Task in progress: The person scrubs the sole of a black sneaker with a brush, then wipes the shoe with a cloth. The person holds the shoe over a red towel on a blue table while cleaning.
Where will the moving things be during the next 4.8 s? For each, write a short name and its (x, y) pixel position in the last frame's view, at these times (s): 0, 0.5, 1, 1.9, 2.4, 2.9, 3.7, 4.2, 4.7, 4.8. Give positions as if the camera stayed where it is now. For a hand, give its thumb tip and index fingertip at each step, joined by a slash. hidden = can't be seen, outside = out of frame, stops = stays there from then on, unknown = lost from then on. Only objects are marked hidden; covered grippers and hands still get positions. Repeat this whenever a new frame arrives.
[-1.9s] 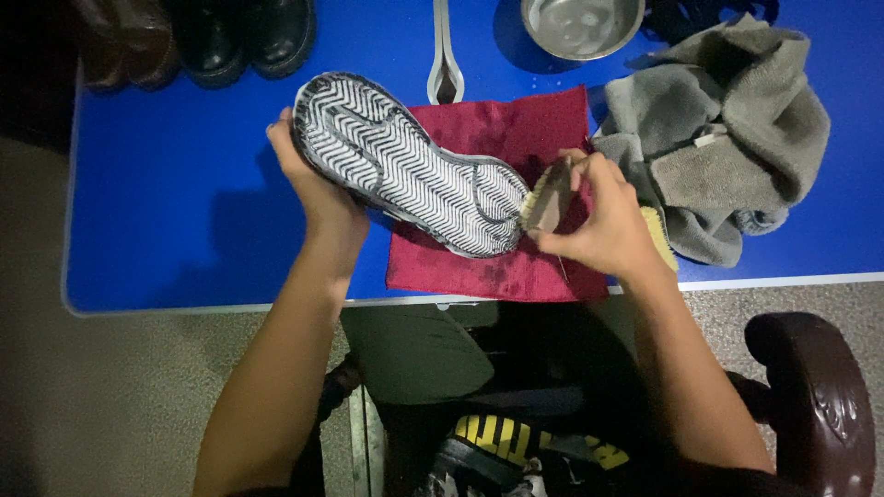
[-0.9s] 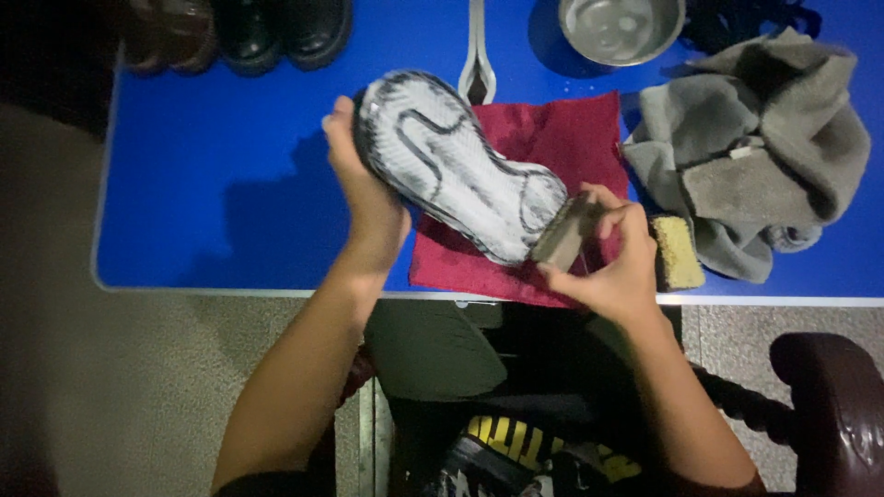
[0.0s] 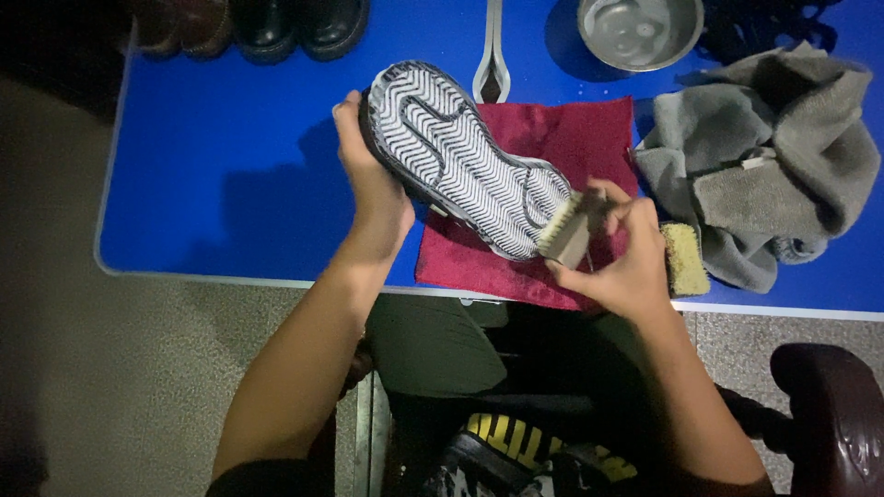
black sneaker with white stripes: (463, 163) (443, 148) (440, 149) (463, 158) (447, 157) (521, 183) (474, 175) (468, 178) (471, 160) (459, 153)
wooden scrub brush: (572, 228) (472, 185) (483, 169) (602, 192) (690, 177) (623, 156) (618, 159) (619, 159) (637, 152) (637, 152)
left hand: (350, 99)/(374, 105) (353, 108)/(380, 104) (353, 99)/(375, 105) (364, 89)/(389, 101) (329, 86)/(361, 99) (528, 212)/(501, 142) (523, 291)/(514, 255) (524, 278)/(499, 252) (527, 274)/(520, 249) (524, 271)/(521, 255)
right hand: (548, 267)/(610, 231) (442, 225)/(485, 103) (458, 223)/(519, 156) (522, 236)/(597, 186) (628, 212)/(703, 177) (578, 196)/(619, 134) (608, 207)/(624, 159) (612, 204)/(632, 162) (594, 216)/(583, 178) (592, 220)/(582, 181)

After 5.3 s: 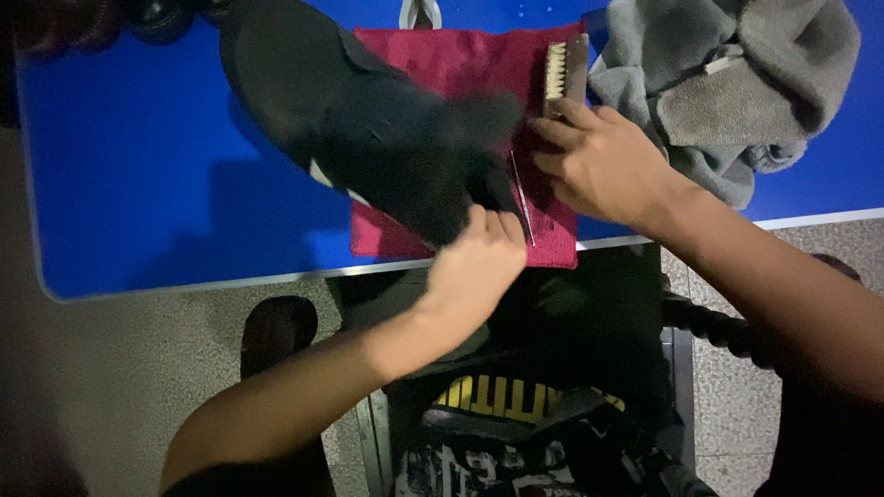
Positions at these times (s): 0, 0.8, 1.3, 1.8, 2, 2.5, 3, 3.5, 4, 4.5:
black sneaker with white stripes: (373, 127) (395, 117) (402, 116) (388, 111) (383, 102) (378, 115) (408, 120) (433, 112) (443, 122) (391, 100)
beige-grey cleaning cloth: (762, 80) (741, 46) (752, 77) (650, 122) (523, 193) (596, 159) (547, 195) (616, 163) (651, 180) (556, 204)
left hand: (495, 229)/(498, 234) (490, 215)/(465, 199) (486, 212)/(460, 192) (485, 197)/(466, 195) (470, 204)/(464, 181) (467, 163)/(439, 180) (468, 179)/(446, 143) (487, 198)/(440, 136) (466, 148)/(440, 110) (276, 69)/(340, 30)
right hand: (553, 177)/(544, 160) (769, 26)/(784, 4) (839, 22)/(863, 0) (586, 232)/(597, 228) (532, 231)/(538, 229) (696, 57)/(661, 31) (530, 145)/(521, 169) (594, 226)/(599, 230) (573, 235)/(591, 220) (516, 233)/(509, 197)

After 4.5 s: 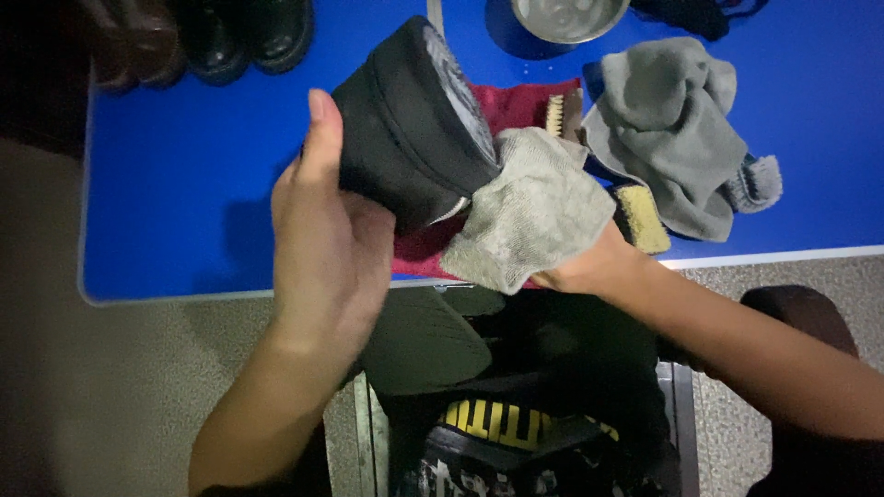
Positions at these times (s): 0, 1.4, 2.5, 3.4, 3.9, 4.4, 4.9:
black sneaker with white stripes: (407, 127) (360, 141) (342, 152) (387, 164) (398, 145) (418, 126) (422, 146)
beige-grey cleaning cloth: (532, 207) (521, 187) (516, 183) (533, 181) (540, 175) (594, 174) (596, 130)
left hand: (322, 98)/(372, 74) (232, 95)/(282, 69) (212, 103)/(233, 103) (260, 143)/(298, 128) (256, 128)/(306, 116) (243, 107)/(329, 74) (218, 83)/(303, 45)
right hand: (513, 253)/(507, 221) (524, 245)/(524, 237) (518, 234)/(532, 234) (551, 124)/(513, 122) (574, 111)/(531, 131) (627, 76)/(560, 71) (658, 60)/(616, 30)

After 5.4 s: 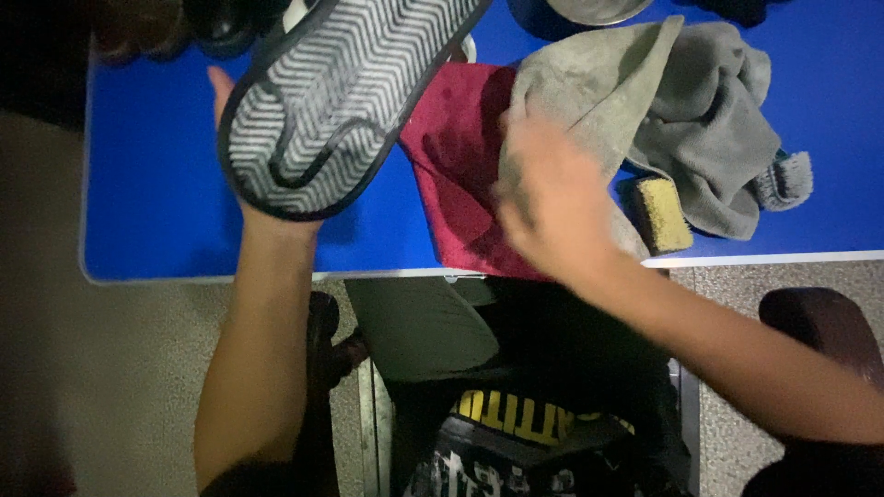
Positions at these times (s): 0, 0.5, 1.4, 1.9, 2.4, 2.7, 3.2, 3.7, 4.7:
black sneaker with white stripes: (352, 83) (419, 107) (460, 108) (522, 107) (554, 108) (523, 101) (453, 77) (473, 81) (462, 83)
beige-grey cleaning cloth: (587, 113) (577, 151) (589, 149) (632, 132) (691, 108) (644, 126) (577, 88) (597, 112) (584, 129)
red towel: (472, 166) (480, 192) (515, 236) stops
left hand: (219, 69)/(309, 21) (311, 91)/(368, 63) (400, 141)/(393, 164) (475, 219)/(414, 243) (503, 239)/(449, 260) (492, 229)/(442, 256) (452, 179)/(417, 219) (460, 183)/(421, 219) (453, 172)/(415, 208)
right hand: (507, 188)/(522, 131) (399, 256)/(398, 228) (637, 83)/(635, 70) unknown

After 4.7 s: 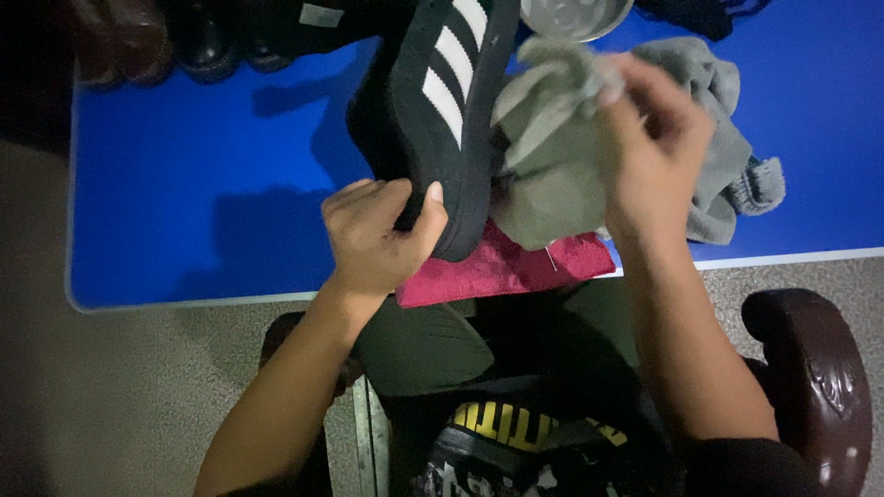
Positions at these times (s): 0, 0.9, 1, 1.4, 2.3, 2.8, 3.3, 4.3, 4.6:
black sneaker with white stripes: (439, 99) (423, 94) (430, 97) (412, 88) (461, 116) (478, 120) (381, 172) (453, 172) (442, 184)
beige-grey cleaning cloth: (555, 141) (548, 136) (551, 121) (508, 146) (549, 164) (547, 182) (535, 163) (537, 119) (522, 131)
left hand: (435, 184)/(400, 220) (419, 173)/(387, 212) (424, 176)/(392, 214) (414, 170)/(390, 197) (352, 128)/(384, 133) (410, 191)/(406, 117) (293, 175)/(313, 127) (432, 119)/(439, 124) (444, 150)/(414, 115)
right hand: (597, 93)/(586, 77) (603, 87)/(590, 62) (617, 74)/(596, 40) (522, 198)/(515, 208) (593, 110)/(531, 98) (500, 183)/(572, 72) (421, 261)/(470, 114) (493, 202)/(474, 117) (496, 273)/(462, 170)

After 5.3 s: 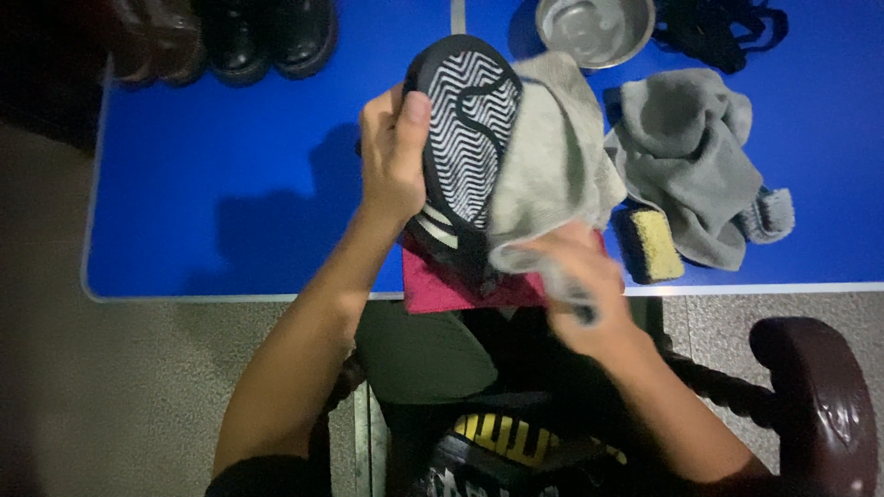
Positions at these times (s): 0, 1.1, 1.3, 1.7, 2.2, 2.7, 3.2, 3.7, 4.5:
black sneaker with white stripes: (460, 155) (436, 144) (441, 147) (461, 155) (436, 157) (434, 153) (433, 143) (426, 149) (400, 153)
beige-grey cleaning cloth: (550, 166) (537, 147) (539, 170) (579, 191) (545, 185) (560, 210) (549, 219) (556, 222) (551, 228)
left hand: (420, 97)/(437, 122) (406, 111)/(404, 121) (406, 113)/(391, 135) (452, 123)/(452, 113) (361, 153)/(379, 103) (330, 131)/(363, 100) (347, 135)/(384, 81) (328, 111)/(365, 72) (281, 98)/(333, 52)
right hand: (549, 282)/(524, 247) (476, 215)/(476, 162) (502, 226)/(496, 201) (602, 212)/(613, 178) (515, 203)/(522, 173) (549, 249)/(547, 233) (496, 289)/(515, 283) (538, 283)/(536, 255) (517, 318)/(500, 256)

